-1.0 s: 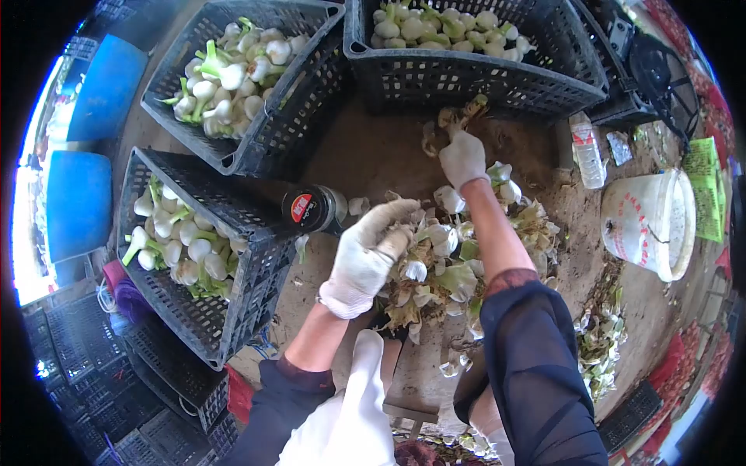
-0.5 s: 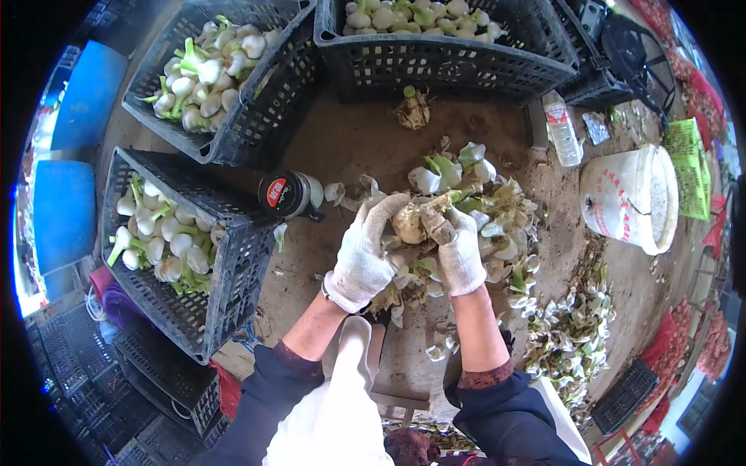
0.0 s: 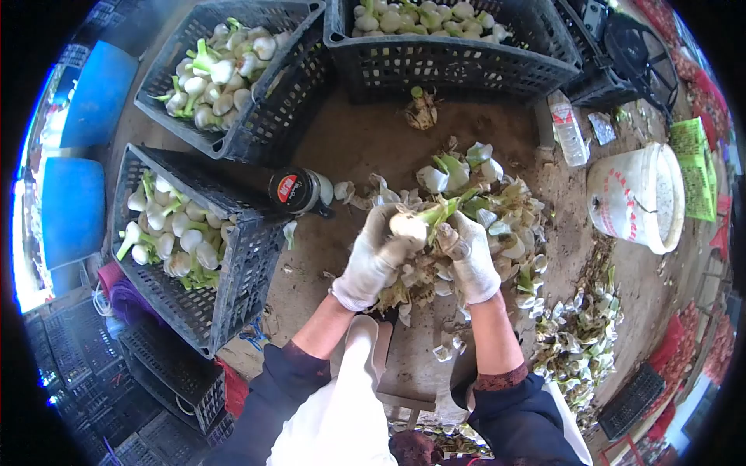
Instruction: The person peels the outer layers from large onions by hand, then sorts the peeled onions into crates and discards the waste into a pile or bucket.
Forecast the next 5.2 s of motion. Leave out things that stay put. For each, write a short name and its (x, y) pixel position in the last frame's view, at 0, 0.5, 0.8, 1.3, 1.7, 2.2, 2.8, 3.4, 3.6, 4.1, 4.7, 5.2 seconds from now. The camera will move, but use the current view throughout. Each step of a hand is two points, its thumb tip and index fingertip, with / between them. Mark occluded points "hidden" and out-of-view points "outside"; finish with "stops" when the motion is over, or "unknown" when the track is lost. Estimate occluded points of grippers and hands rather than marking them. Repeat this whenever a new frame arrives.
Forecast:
large onion with green stalk: (408, 228) (427, 228) (409, 220) (418, 220) (261, 116) (204, 63) stops
large onion with green stalk: (421, 112) (421, 112) (421, 112) (421, 112) (421, 112) (405, 147) (404, 213) (420, 225) (420, 236) (384, 234) (312, 221) (141, 249)
pile of onion peels: (472, 233) (472, 233) (472, 233) (472, 233) (472, 233) (472, 233) (472, 233) (472, 233) (472, 233) (472, 233) (472, 233) (452, 245)
left hand: (412, 240)/(409, 209) (402, 224)/(417, 215) (390, 206)/(397, 191) (397, 225)/(397, 215) (229, 155)/(281, 120) (400, 202)/(375, 156) (420, 243)/(392, 186) (401, 223)/(400, 208) (415, 240)/(410, 232) (346, 219)/(386, 210) (259, 236)/(270, 224) (390, 306)/(378, 241)
right hand: (433, 226)/(425, 216) (440, 234)/(431, 221) (438, 240)/(426, 227) (472, 196)/(471, 188) (475, 195)/(483, 165) (428, 130)/(424, 130) (431, 210)/(424, 197) (445, 255)/(433, 243) (461, 227)/(448, 210) (485, 254)/(487, 196) (553, 254)/(543, 248) (517, 190)/(534, 183)

